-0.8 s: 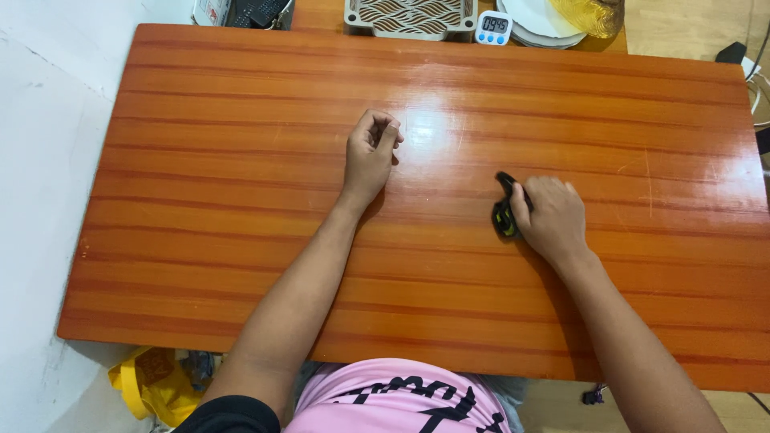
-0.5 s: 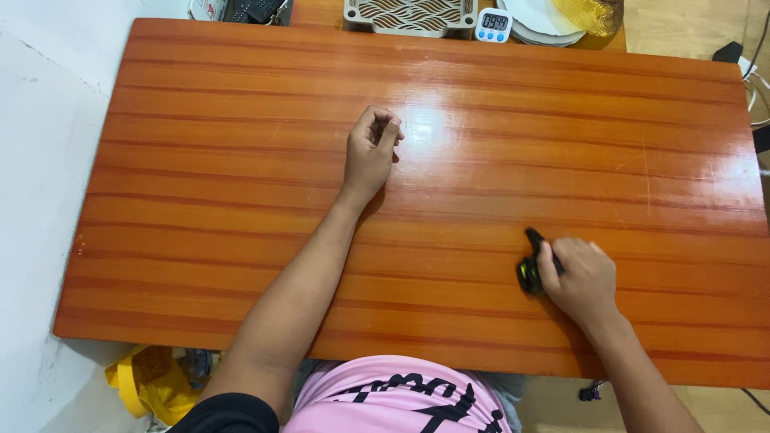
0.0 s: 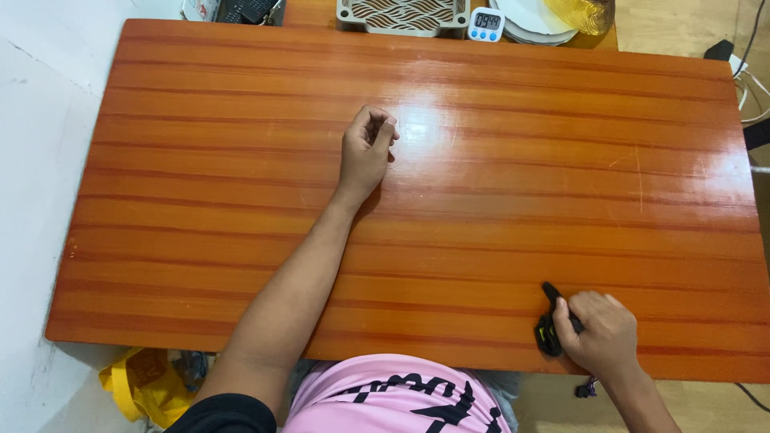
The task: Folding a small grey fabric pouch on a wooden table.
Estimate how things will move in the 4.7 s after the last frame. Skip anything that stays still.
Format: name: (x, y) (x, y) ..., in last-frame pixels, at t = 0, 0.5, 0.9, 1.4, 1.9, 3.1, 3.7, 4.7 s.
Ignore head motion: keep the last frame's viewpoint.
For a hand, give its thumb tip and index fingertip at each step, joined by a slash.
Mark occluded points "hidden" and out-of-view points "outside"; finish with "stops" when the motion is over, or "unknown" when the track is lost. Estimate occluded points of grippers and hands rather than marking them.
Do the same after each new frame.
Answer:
small grey fabric pouch: (551, 327) (517, 237) (440, 191) (475, 180) (441, 174) (467, 147) (444, 153) (443, 150)
left hand: (393, 119)/(393, 127) (393, 119)/(393, 127) (392, 120)/(391, 128) (468, 231)/(447, 192) (437, 154)/(440, 149) (447, 181)/(446, 112) (438, 154)/(440, 112) (429, 143)/(429, 104)
right hand: (559, 299)/(574, 316) (519, 207)/(531, 221) (454, 154)/(467, 176) (519, 141)/(486, 150) (468, 157)/(476, 167) (498, 138)/(493, 135) (460, 161)/(452, 153) (462, 157)/(453, 158)

